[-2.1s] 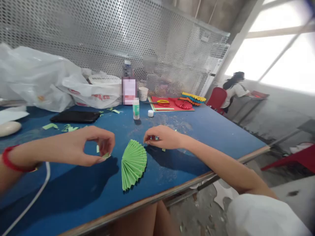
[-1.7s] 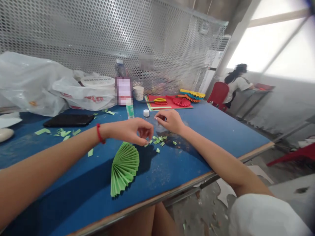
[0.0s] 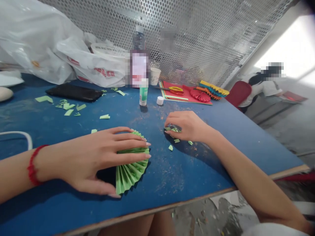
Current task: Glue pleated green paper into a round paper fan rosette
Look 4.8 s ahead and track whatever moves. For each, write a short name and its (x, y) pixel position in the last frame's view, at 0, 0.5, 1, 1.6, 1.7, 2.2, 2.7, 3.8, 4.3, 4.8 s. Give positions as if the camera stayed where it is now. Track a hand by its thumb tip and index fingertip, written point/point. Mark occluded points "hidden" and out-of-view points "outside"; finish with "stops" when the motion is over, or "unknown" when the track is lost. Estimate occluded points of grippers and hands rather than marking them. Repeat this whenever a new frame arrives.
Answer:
green pleated paper fan: (132, 164) (134, 147) (131, 140) (120, 130) (121, 132) (118, 136) (98, 120) (116, 133) (116, 133) (112, 132)
green and white glue stick: (143, 92) (143, 92) (143, 92) (143, 92) (143, 92) (143, 92) hidden (160, 105) (162, 104) (153, 97)
small green paper piece: (171, 147) (171, 147) (147, 147) (135, 159) (128, 158) stops
bunch of green paper scraps: (174, 130) hidden hidden hidden hidden hidden (165, 142) stops
left hand: (118, 191)/(153, 159) (130, 165)/(148, 145) (129, 152)/(141, 135) (123, 142)/(132, 126) (124, 144)/(133, 129) (125, 146)/(127, 135) (135, 158)/(127, 145) (134, 159)/(142, 120) (137, 144)/(141, 129) (132, 159)/(136, 153)
right hand: (168, 130)/(167, 128) (175, 150)/(170, 147) (147, 153)/(140, 150) (143, 149)/(136, 145) (144, 150)/(138, 146) (132, 145)/(131, 142) unknown

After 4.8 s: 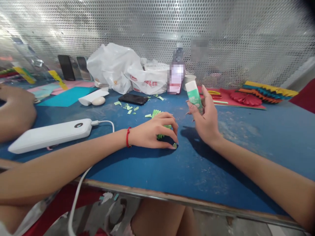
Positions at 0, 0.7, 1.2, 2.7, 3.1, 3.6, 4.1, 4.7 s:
green pleated paper fan: (161, 125) (163, 127) (162, 127) (164, 125) (165, 124) (158, 130) stops
green and white glue stick: (194, 98) (198, 108) (193, 121) (182, 130) (188, 131) (198, 124) (195, 127) (191, 131)
small green paper piece: (175, 146) (175, 146) (175, 146) (175, 146) (175, 146) (170, 124) (171, 126) (172, 128)
left hand: (174, 149)/(177, 146) (168, 122)/(159, 128) (170, 122)/(169, 123) (174, 136)/(178, 127) (173, 133)/(177, 128) (169, 130)/(169, 138) (174, 129)/(174, 137) (172, 129)/(172, 138)
right hand: (189, 106)/(199, 85) (193, 108)/(200, 106) (180, 112)/(190, 122) (171, 125)/(182, 132) (176, 127)/(184, 133) (194, 121)/(193, 122) (182, 125)/(188, 125) (178, 131)/(186, 130)

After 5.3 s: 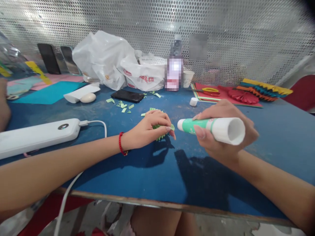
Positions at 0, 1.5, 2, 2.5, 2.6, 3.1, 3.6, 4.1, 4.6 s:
green pleated paper fan: (158, 126) (162, 132) (162, 132) (160, 128) (159, 127) (162, 120) stops
green and white glue stick: (208, 128) (203, 124) (201, 126) (200, 122) (202, 116) (211, 109) (188, 126) (185, 129) (186, 130)
small green paper piece: (172, 127) (175, 126) (175, 126) (175, 127) (175, 127) (179, 144) (179, 144) hidden hidden
left hand: (173, 128)/(174, 137) (177, 128)/(177, 136) (179, 131)/(177, 139) (177, 130)/(178, 136) (176, 129)/(179, 136) (173, 147)/(179, 140) (162, 135)/(156, 144) (161, 138)/(157, 146) (162, 139)/(157, 147)
right hand: (193, 123)/(200, 124) (187, 118)/(194, 123) (183, 124)/(190, 125) (182, 120)/(192, 120) (185, 115)/(196, 116) (196, 106)/(204, 111) (173, 122)/(188, 129) (171, 126)/(188, 132) (171, 129)/(189, 134)

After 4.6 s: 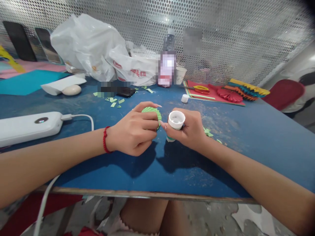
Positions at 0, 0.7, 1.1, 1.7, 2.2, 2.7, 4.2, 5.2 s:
green and white glue stick: (174, 125) (172, 122) (178, 119) (172, 123) (172, 122) (174, 123) (193, 107) (187, 119)
small green paper piece: hidden hidden (168, 138) hidden hidden (167, 138) (170, 138) (150, 167)
left hand: (152, 134)/(146, 141) (153, 149)/(166, 145) (154, 146)/(167, 145) (156, 148)/(163, 147) (159, 148)/(162, 146) (160, 147)/(164, 144) (164, 137)/(160, 139) (152, 155)/(142, 155)
right hand: (160, 123)/(177, 129) (158, 125)/(169, 127) (163, 118)/(173, 122) (158, 125)/(171, 128) (158, 122)/(172, 128) (161, 124)/(177, 129) (187, 89)/(192, 107) (179, 106)/(182, 122)

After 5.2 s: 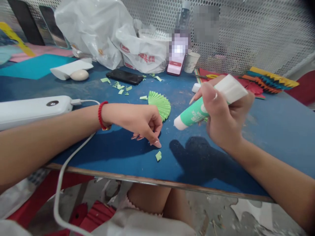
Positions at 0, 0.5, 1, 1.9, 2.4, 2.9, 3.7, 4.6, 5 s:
green and white glue stick: (208, 104) (167, 143) (169, 140) (198, 122) (207, 121) (202, 120) (204, 104) (202, 97) (194, 103)
small green paper piece: (158, 156) hidden hidden (168, 139) (171, 137) (171, 133) (175, 101) (173, 105) (172, 113)
left hand: (161, 144)/(150, 144) (153, 139)/(143, 143) (158, 139)/(143, 141) (161, 143)/(156, 143) (168, 133)/(160, 136) (168, 130)/(165, 133) (172, 105)/(172, 106) (162, 92)/(162, 88) (159, 110)/(163, 96)
right hand: (202, 87)/(199, 109) (137, 160)/(153, 151) (143, 147)/(160, 149) (183, 112)/(191, 129) (187, 109)/(191, 120) (180, 112)/(187, 123) (175, 96)/(185, 99) (178, 104)/(185, 104) (177, 111)/(181, 111)

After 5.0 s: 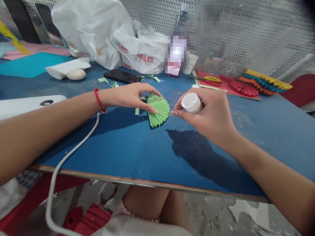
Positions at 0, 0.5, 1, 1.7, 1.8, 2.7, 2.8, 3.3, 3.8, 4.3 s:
green pleated paper fan: (158, 110) (160, 116) (159, 116) (157, 118) (158, 118) (161, 117) stops
green and white glue stick: (192, 104) (190, 108) (179, 120) (177, 121) (177, 121) (186, 119) (186, 122) (180, 125) (179, 125) (192, 106)
small green paper piece: (171, 113) (171, 120) hidden hidden hidden hidden hidden hidden hidden hidden
left hand: (157, 110)/(162, 97) (157, 121)/(161, 101) (160, 123)/(163, 99) (161, 133)/(166, 117) (161, 133)/(165, 118) (166, 125)/(162, 124) (165, 125)/(162, 124) (165, 126)/(162, 124) (166, 125)/(163, 123) (160, 120)/(166, 115)
right hand: (175, 111)/(179, 111) (175, 117)/(180, 117) (178, 122)/(177, 126) (176, 123)/(177, 126) (176, 124)/(177, 126) (179, 121)/(178, 121) (179, 124)/(179, 123) (174, 124)/(178, 127) (179, 125)/(182, 130) (174, 110)/(181, 108)

